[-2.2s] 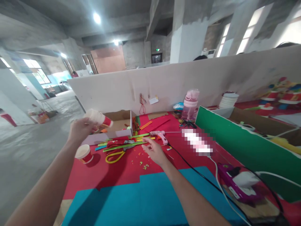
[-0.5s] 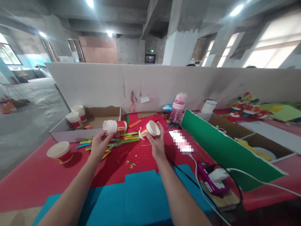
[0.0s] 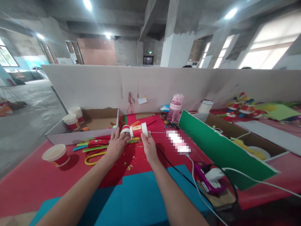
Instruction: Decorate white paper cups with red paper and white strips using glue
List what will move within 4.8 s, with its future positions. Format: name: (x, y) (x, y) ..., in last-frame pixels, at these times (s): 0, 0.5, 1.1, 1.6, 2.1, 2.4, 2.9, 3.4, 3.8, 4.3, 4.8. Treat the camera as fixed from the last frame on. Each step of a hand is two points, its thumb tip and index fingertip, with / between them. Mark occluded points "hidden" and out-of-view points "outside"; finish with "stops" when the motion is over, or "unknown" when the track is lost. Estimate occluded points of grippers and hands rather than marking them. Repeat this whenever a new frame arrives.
stack of red and white paper cups: (126, 131) (132, 140) (132, 138) (129, 132) stops
single red and white paper cup: (139, 130) (141, 129) (143, 129) (121, 147) (117, 149) (117, 152) (118, 155) (117, 154) (117, 154) (118, 152) (120, 151)
left hand: (123, 141)/(130, 137) (119, 146)/(124, 146) (126, 141)/(127, 136) (113, 136)/(119, 137) (121, 148)/(122, 140) (118, 146)/(124, 147) (119, 147)/(128, 153) (117, 145)/(126, 150) (118, 146)/(126, 152) (122, 150)/(122, 141) (126, 151)/(124, 140)

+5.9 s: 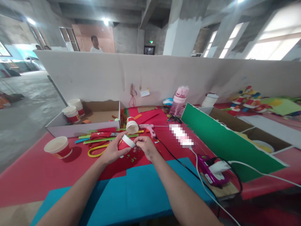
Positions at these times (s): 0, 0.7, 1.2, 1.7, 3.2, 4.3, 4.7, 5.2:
left hand: (130, 148)/(128, 133) (129, 145)/(127, 133) (128, 145)/(127, 133) (128, 146)/(127, 133) (125, 140)/(126, 134) (123, 147)/(126, 141) (123, 145)/(125, 138) (123, 145)/(128, 137)
right hand: (135, 143)/(133, 143) (133, 141)/(133, 141) (133, 140)/(132, 141) (131, 141)/(132, 142) (132, 138)/(130, 138) (130, 140)/(134, 146) (130, 140)/(131, 143) (137, 133)/(138, 143)

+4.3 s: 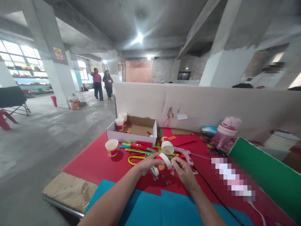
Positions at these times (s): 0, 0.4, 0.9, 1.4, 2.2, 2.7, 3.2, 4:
left hand: (164, 164)/(165, 159) (165, 162)/(164, 156) (164, 162)/(166, 156) (163, 161)/(165, 162) (166, 161)/(164, 153) (165, 160)/(165, 152) (166, 160)/(166, 153) (163, 158)/(163, 154)
right hand: (171, 160)/(174, 167) (171, 159)/(170, 163) (179, 155)/(179, 166) (172, 161)/(172, 168) (173, 161)/(171, 162) (174, 163)/(170, 159) (173, 160)/(171, 163) (172, 161)/(170, 165)

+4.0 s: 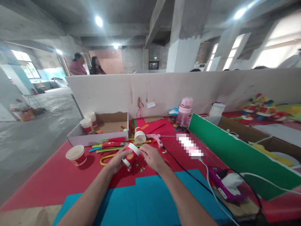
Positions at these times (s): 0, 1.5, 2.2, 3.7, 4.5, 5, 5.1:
single red and white paper cup: (131, 155) (137, 144) (138, 148) (148, 141) (143, 146) stops
left hand: (132, 150)/(134, 145) (127, 145)/(130, 143) (128, 146)/(130, 144) (132, 150)/(135, 148) stops
right hand: (140, 150)/(139, 154) (143, 145)/(140, 145) (140, 149)/(137, 146) (150, 140)/(147, 137) (143, 145)/(143, 148) (141, 147)/(142, 154) (141, 147)/(142, 153)

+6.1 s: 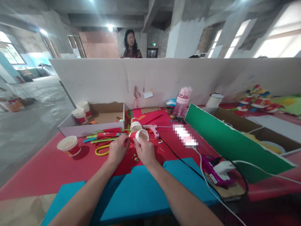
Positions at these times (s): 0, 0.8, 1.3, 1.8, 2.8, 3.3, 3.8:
single red and white paper cup: (139, 137) (135, 135) (130, 138) (131, 141) (130, 142) stops
left hand: (128, 140)/(130, 141) (123, 133)/(124, 132) (132, 144)/(129, 132) (135, 144)/(132, 133) (134, 146)/(132, 133) (133, 143)/(130, 133) (134, 146)/(130, 131)
right hand: (135, 139)/(136, 142) (136, 137)/(134, 132) (137, 136)/(134, 138) (138, 136)/(139, 139) (135, 139)/(134, 141) (139, 134)/(134, 139) (137, 140)/(136, 140)

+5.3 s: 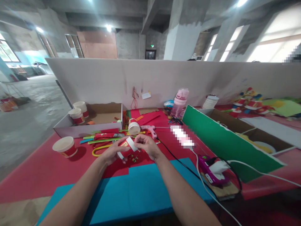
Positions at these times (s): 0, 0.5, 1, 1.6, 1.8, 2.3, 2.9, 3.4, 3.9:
single red and white paper cup: (127, 148) (128, 150) (126, 147) (126, 146) (126, 146) (127, 146) (126, 143) (121, 139) (125, 143)
left hand: (130, 148)/(131, 136) (129, 150)/(133, 140) (127, 145)/(130, 137) (128, 145)/(130, 137) (128, 145)/(129, 136) (130, 145)/(130, 136) (128, 142)/(129, 134) (120, 135)/(127, 136) (123, 137)/(131, 138)
right hand: (134, 144)/(137, 144) (134, 146)/(137, 145) (133, 143)/(133, 139) (134, 139)/(134, 140) (134, 138)/(134, 139) (134, 139)/(135, 141) (141, 132)/(143, 134) (136, 139)/(137, 140) (135, 139)/(134, 139)

